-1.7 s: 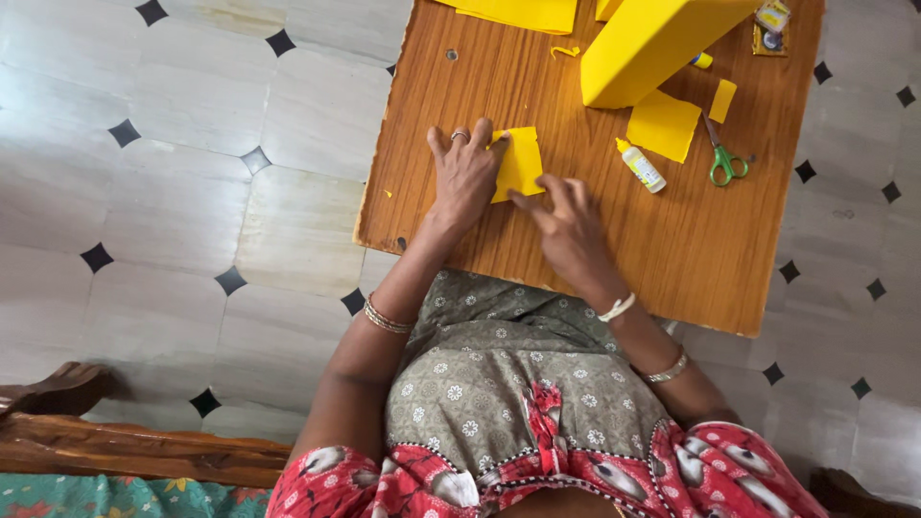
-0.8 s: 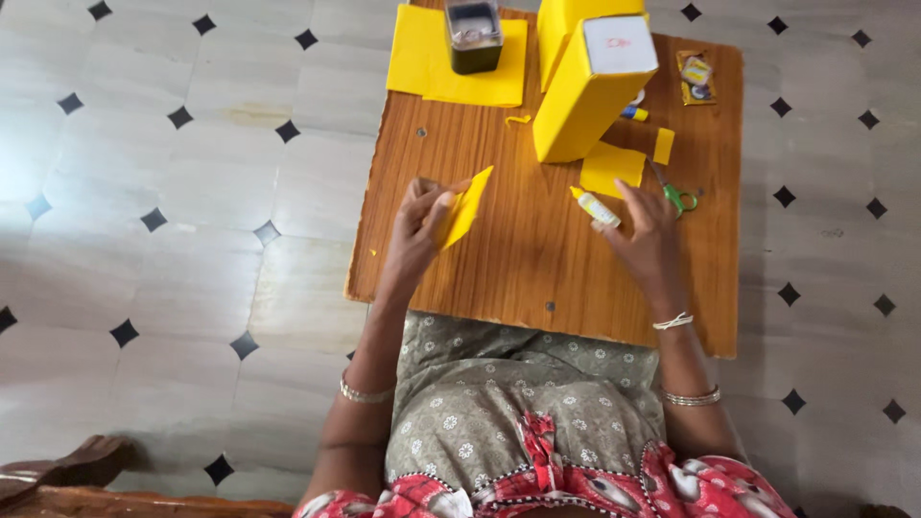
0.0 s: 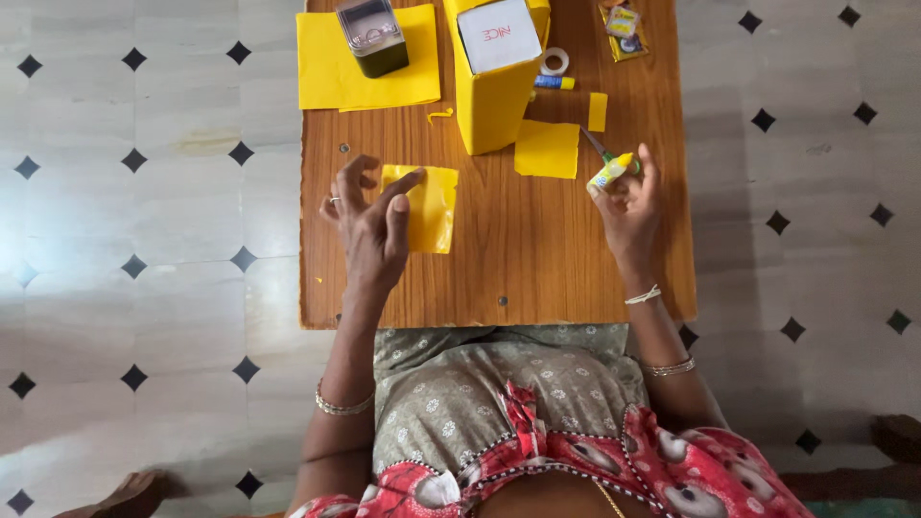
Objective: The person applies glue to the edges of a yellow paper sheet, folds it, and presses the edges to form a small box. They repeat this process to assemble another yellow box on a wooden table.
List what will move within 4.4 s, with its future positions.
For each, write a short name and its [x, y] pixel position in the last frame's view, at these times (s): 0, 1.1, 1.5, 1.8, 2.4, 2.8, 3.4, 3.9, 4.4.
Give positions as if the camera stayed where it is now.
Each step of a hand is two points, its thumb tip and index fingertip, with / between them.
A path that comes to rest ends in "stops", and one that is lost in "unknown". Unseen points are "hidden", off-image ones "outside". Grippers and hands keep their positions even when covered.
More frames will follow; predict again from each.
small yellow paper square: [422, 209] [482, 222] [512, 241] [516, 243] [521, 245] [517, 222] [652, 123] [626, 121] [533, 188]
tall yellow-wrapped box with white end: [494, 79] [494, 79] [494, 79] [494, 79] [494, 79] [494, 79] [504, 93] [484, 172] [462, 217]
white glue bottle with yellow nozzle: [613, 171] [600, 197] stops
left hand: [403, 195]/[416, 173] [425, 193]/[468, 148] [465, 210]/[530, 198] [468, 212]/[527, 191] [447, 166]/[536, 191] [414, 167]/[478, 153] [519, 142]/[444, 40] [495, 212]/[415, 124] [491, 278]/[403, 171]
right hand: [593, 188]/[644, 147] [715, 182]/[765, 147] [562, 217]/[617, 189] [559, 224]/[611, 179] [551, 236]/[587, 185] [563, 225]/[608, 171] [686, 152]/[756, 81] [672, 143]/[721, 59] [564, 163]/[560, 72]

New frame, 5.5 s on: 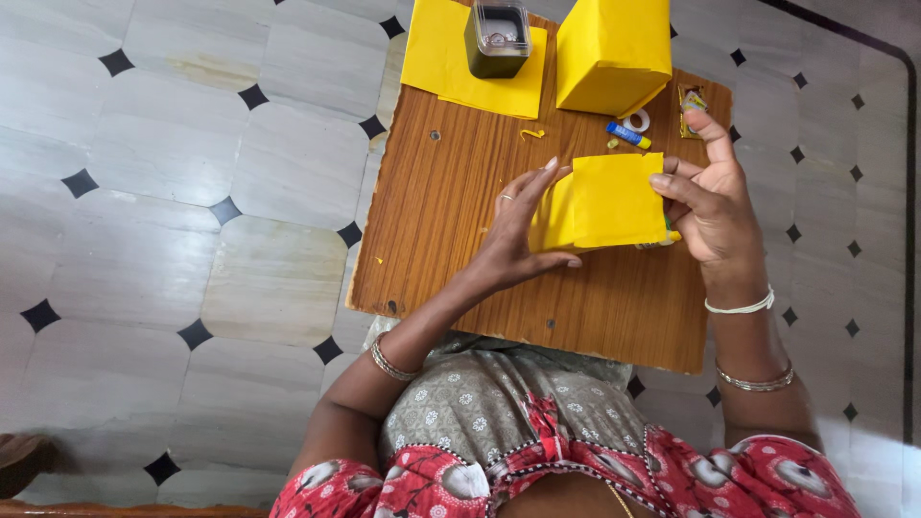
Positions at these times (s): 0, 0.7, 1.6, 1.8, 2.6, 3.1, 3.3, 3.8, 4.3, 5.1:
tall yellow-wrapped box with white end: [557, 213] [558, 216] [586, 216] [587, 217] [590, 217] [588, 216] [589, 216] [594, 217] [593, 229] [589, 230]
left hand: [579, 269]/[553, 165] [587, 278]/[564, 165] [629, 252]/[621, 165] [629, 248]/[618, 164] [622, 241]/[604, 159] [616, 238]/[593, 154] [615, 238]/[591, 155] [622, 235]/[603, 152] [599, 184]/[602, 148] [603, 199]/[597, 149]
right hand: [662, 181]/[689, 115] [657, 178]/[695, 114] [647, 180]/[694, 121] [648, 180]/[694, 125] [647, 183]/[686, 129] [638, 184]/[648, 161] [626, 192]/[627, 172] [620, 191]/[625, 162] [614, 195]/[620, 162] [616, 193]/[620, 152]

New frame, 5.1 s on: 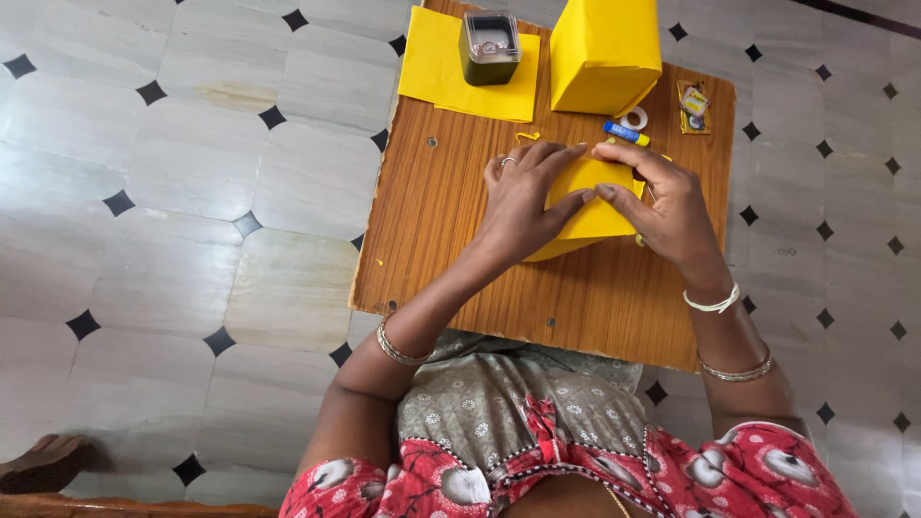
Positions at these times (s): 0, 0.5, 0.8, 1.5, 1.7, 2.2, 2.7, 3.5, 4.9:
left hand: [587, 197]/[578, 147] [587, 202]/[575, 151] [586, 201]/[574, 152] [587, 185]/[575, 163] [586, 187]/[573, 163] [586, 188]/[568, 165] [587, 186]/[567, 162] [590, 196]/[585, 178] [580, 244]/[593, 182]
right hand: [597, 190]/[599, 149] [595, 189]/[599, 153] [593, 189]/[597, 153] [592, 187]/[596, 161] [594, 189]/[601, 164] [604, 177]/[627, 167] [600, 210]/[599, 169] [594, 238]/[603, 182] [588, 254]/[596, 198]

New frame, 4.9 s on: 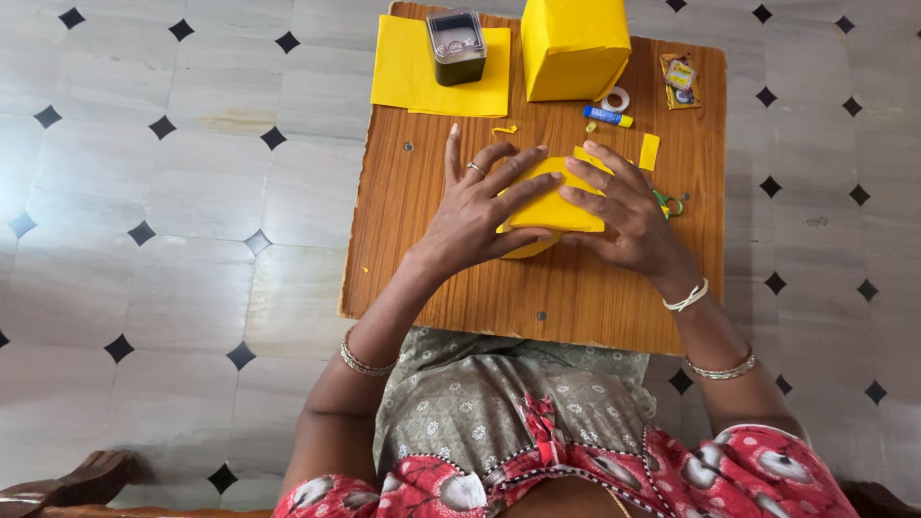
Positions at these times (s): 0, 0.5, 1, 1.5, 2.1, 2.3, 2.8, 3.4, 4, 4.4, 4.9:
small yellow paper square: [555, 197] [548, 197] [548, 212] [538, 213] [545, 206] [539, 206] [531, 200] [531, 197] [521, 211] stops
tall yellow-wrapped box with white end: [540, 217] [533, 221] [542, 218] [531, 224] [511, 210] [509, 205] [507, 210] [508, 211] [499, 233] [492, 241] [494, 240]
left hand: [551, 238]/[556, 175] [551, 233]/[554, 180] [539, 238]/[520, 182] [528, 259]/[512, 195] [529, 250]/[520, 227] [533, 241]/[522, 225] [531, 232]/[501, 158] [531, 233]/[515, 180] [510, 204]/[509, 187] [507, 208]/[493, 149] [506, 209]/[496, 176]
right hand: [561, 247]/[560, 191] [524, 218]/[512, 137] [523, 228]/[514, 148] [516, 228]/[510, 154] [519, 214]/[507, 160] [520, 211]/[508, 158] [516, 211]/[508, 144] [513, 211]/[503, 140] [509, 215]/[490, 149] [506, 219]/[491, 145] [505, 223]/[487, 150]

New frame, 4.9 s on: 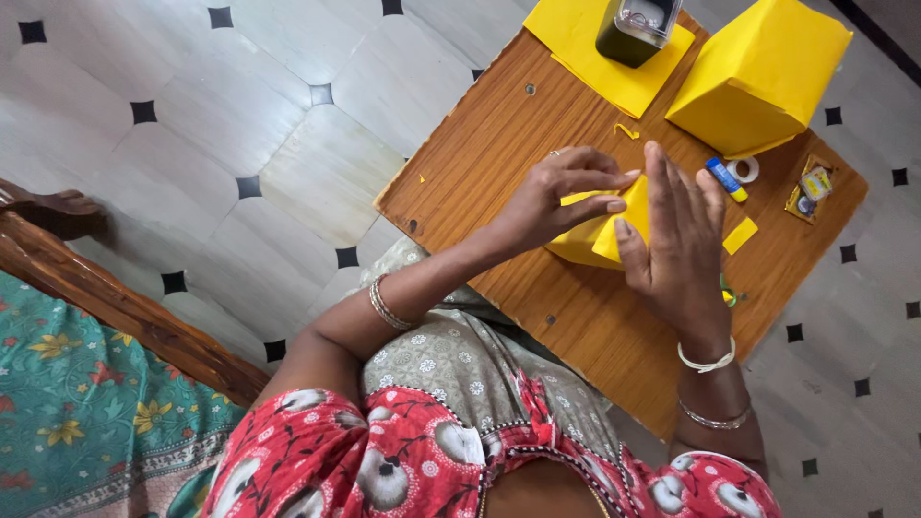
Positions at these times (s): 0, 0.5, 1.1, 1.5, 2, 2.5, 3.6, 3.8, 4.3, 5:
tall yellow-wrapped box with white end: [593, 230] [597, 234] [604, 225] [609, 217] stops
left hand: [619, 210]/[631, 177] [618, 211]/[627, 192] [603, 266]/[610, 222] [607, 262]/[610, 229] [613, 261]/[606, 232] [615, 258]/[605, 239] [600, 248]/[609, 233] [598, 247]/[599, 236] [605, 249]/[604, 256] [609, 235]/[598, 231]
right hand: [620, 222]/[658, 148] [622, 222]/[654, 151] [627, 218]/[632, 188] stops

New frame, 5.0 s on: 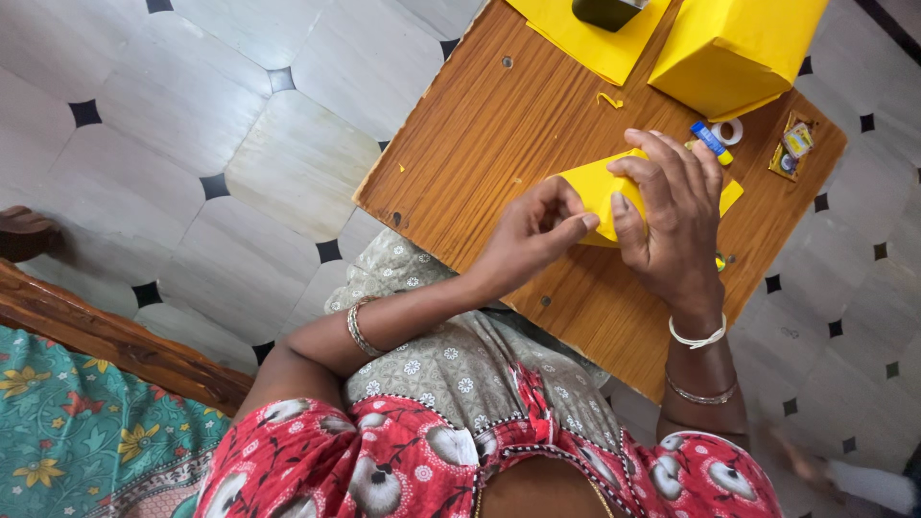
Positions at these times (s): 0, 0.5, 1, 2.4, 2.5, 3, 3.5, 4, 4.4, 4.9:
small yellow paper square: [630, 196] [632, 196] [632, 196] [626, 205] [625, 206] [634, 195] [631, 207] [651, 204] [675, 211] [674, 221]
tall yellow-wrapped box with white end: [591, 194] [592, 193] [591, 192] [589, 207] [584, 203] [600, 204] [610, 211] [632, 211] [651, 220] [663, 228]
left hand: [594, 215]/[582, 212] [590, 225]/[606, 202] [596, 226]/[599, 210] [576, 226]/[594, 195] [569, 205]/[575, 168] [623, 238]/[648, 147] [619, 235]/[639, 183] [639, 257]/[654, 160] [677, 279]/[747, 187] [674, 267]/[706, 172]
right hand: [615, 195]/[621, 166] [617, 194]/[620, 168] [618, 194]/[620, 166] [590, 215]/[609, 184] [589, 215]/[606, 184] [615, 198]/[657, 120] [620, 201]/[655, 136] [653, 235]/[683, 174] [648, 228]/[694, 178] [675, 248]/[691, 213]

